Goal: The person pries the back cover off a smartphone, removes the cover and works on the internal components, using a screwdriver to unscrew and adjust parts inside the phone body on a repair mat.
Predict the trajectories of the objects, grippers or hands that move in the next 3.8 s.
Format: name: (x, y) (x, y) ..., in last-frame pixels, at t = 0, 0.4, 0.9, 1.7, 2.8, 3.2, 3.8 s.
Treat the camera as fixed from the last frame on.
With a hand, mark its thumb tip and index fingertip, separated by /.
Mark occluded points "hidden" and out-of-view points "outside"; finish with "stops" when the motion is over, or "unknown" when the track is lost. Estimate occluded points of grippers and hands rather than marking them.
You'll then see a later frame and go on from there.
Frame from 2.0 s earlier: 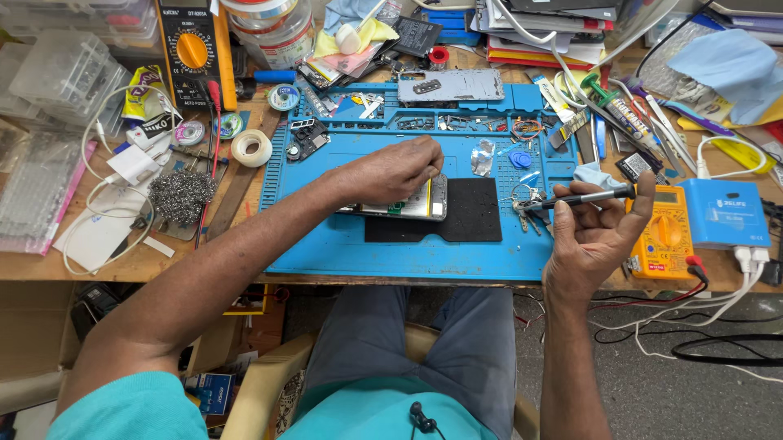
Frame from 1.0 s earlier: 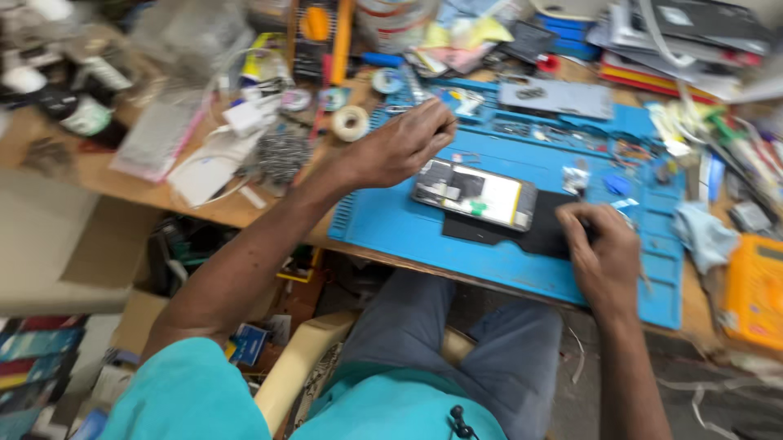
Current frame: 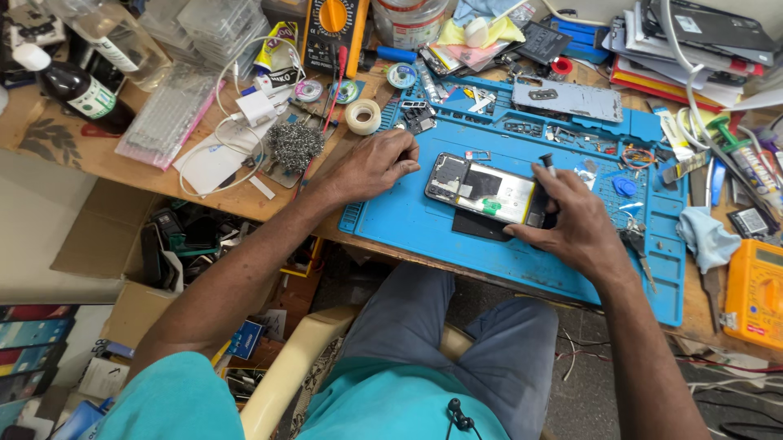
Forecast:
smartphone with exposed internals: (487, 192) (543, 215) (525, 210) (537, 217) stops
black and silver precision screwdriver: (548, 171) (616, 201) (662, 220) (631, 209) (644, 221) (645, 221) (637, 220)
left hand: (417, 167)/(406, 160) (426, 167)/(432, 163) (462, 200)/(473, 163) (521, 244)/(543, 199) (526, 242)/(548, 205) stops
right hand: (512, 236)/(535, 166) (562, 260)/(598, 194) (635, 231)/(721, 186) (609, 215)/(683, 179) (623, 224)/(701, 193) (624, 225)/(700, 194) (606, 221)/(674, 195)

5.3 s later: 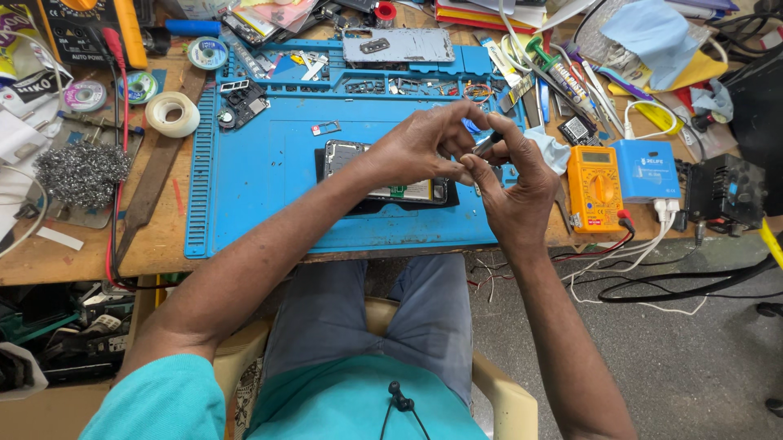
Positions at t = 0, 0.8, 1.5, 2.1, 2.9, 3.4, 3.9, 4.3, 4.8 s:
smartphone with exposed internals: (389, 185) (389, 185) (389, 185) (389, 185) (389, 185) (389, 185) (398, 192) (316, 122) (364, 116)
black and silver precision screwdriver: (482, 145) (483, 148) (523, 144) (547, 175) (546, 170) (543, 135) hidden hidden hidden
left hand: (472, 177)/(483, 128) (464, 184)/(473, 134) (435, 176)/(435, 172) (445, 180)/(444, 169) (275, 155)/(268, 149) (319, 189)/(319, 144) (369, 202)/(360, 164) (302, 136)/(336, 84) (327, 65)/(372, 78)
right hand: (462, 161)/(492, 116) (473, 158)/(506, 104) (505, 158)/(578, 110) (530, 180)/(611, 159) (527, 185)/(600, 158) (536, 154)/(538, 139) (488, 140)/(491, 128) (468, 141)/(484, 126) (488, 126)/(493, 107)

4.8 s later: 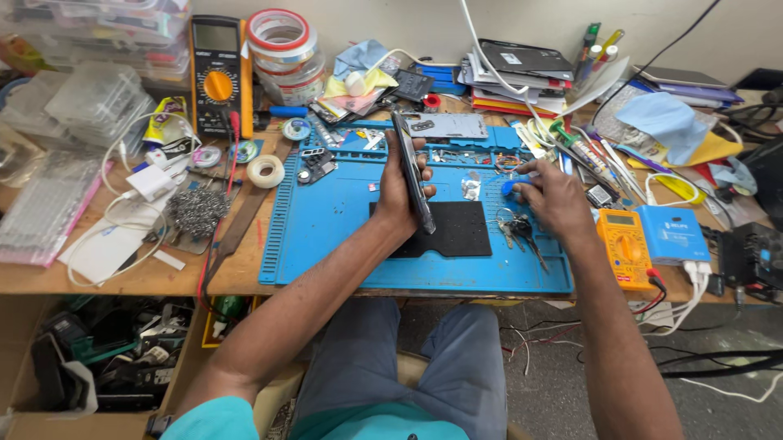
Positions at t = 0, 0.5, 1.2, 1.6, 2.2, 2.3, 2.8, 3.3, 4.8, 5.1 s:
smartphone with exposed internals: (414, 174) (436, 182) (437, 180) (435, 181) (437, 180) (436, 179) (442, 173) (449, 174) (441, 181) (445, 184)
blue plastic pry pick: (509, 188) (467, 219) (467, 220) (464, 210) (466, 199) (462, 193) (463, 141) (483, 155) (468, 171) (473, 168)
left hand: (388, 135)/(421, 146) (413, 139)/(427, 150) (420, 141)/(425, 151) (421, 144)/(423, 155) (426, 144)/(422, 150) (427, 144)/(422, 148) (451, 156)/(429, 151) (469, 174)/(435, 153) (442, 157)/(438, 146) (447, 162)/(443, 150)
right hand: (518, 187)/(522, 172) (470, 226)/(473, 217) (466, 220)/(470, 218) (464, 214)/(469, 208) (464, 203)/(471, 195) (460, 198)/(468, 190) (459, 143)/(468, 137) (481, 160)/(489, 161) (466, 178)/(475, 168) (471, 171)/(480, 167)

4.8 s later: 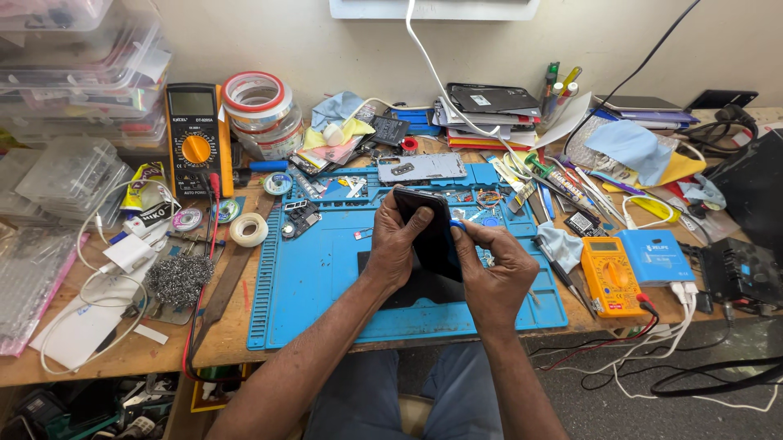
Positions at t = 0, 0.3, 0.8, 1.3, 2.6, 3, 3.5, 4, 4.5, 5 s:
smartphone with exposed internals: (431, 236) (435, 239) (448, 245) (452, 248) (474, 237) (427, 258) stops
blue plastic pry pick: (456, 225) (461, 222) (455, 223) (489, 242) (477, 226) (502, 272) stops
left hand: (429, 211)/(423, 200) (434, 216)/(429, 203) (463, 247)/(453, 233) (465, 251)/(450, 234) (481, 255)/(472, 212) (475, 287)/(474, 261) (475, 296)/(476, 267) stops
right hand: (455, 231)/(463, 222) (459, 225)/(468, 221) (461, 233)/(464, 220) (491, 251)/(499, 234) (489, 238)/(490, 223) (501, 280)/(509, 274) stops

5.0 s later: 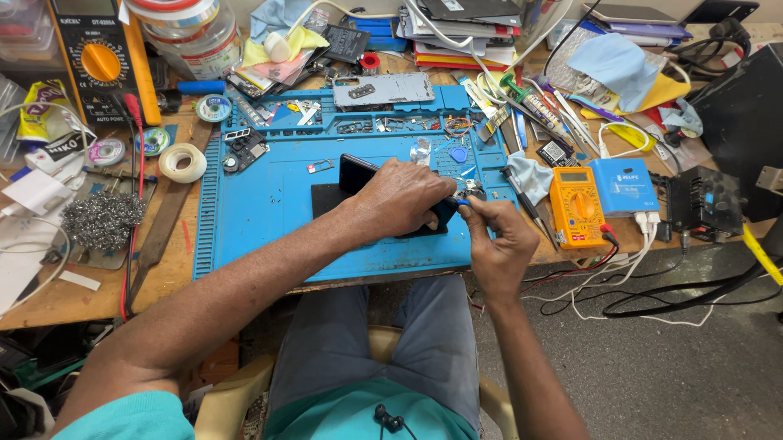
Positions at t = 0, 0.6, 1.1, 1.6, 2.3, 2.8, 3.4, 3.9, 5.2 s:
blue plastic pry pick: (462, 203) (446, 198) (415, 189) (384, 179) (386, 173) (383, 173) (381, 172) (382, 171) (398, 174)
left hand: (430, 228)/(435, 198) (381, 193)/(377, 176) stops
right hand: (462, 208)/(469, 200) (450, 203)/(449, 189) (415, 194)/(410, 184) (390, 180)/(385, 169) (393, 175)/(387, 160) (389, 177)/(384, 163) (386, 174)/(381, 164) (387, 172)/(384, 158) (404, 181)/(398, 167)

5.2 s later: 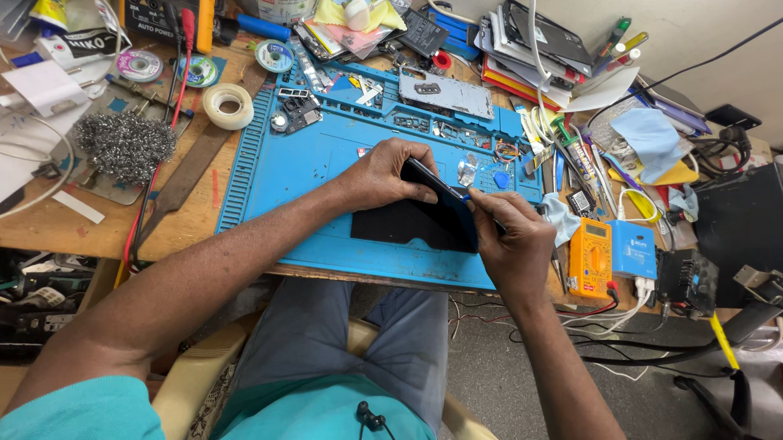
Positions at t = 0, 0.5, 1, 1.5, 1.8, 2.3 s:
blue plastic pry pick: (469, 196) (460, 191) (456, 190) (455, 189) (456, 187) (458, 183)
right hand: (471, 204)/(472, 189) (464, 197)/(464, 184) (460, 193)/(460, 178) (460, 192)/(459, 180) (460, 196)/(457, 184) (461, 185)/(461, 172)

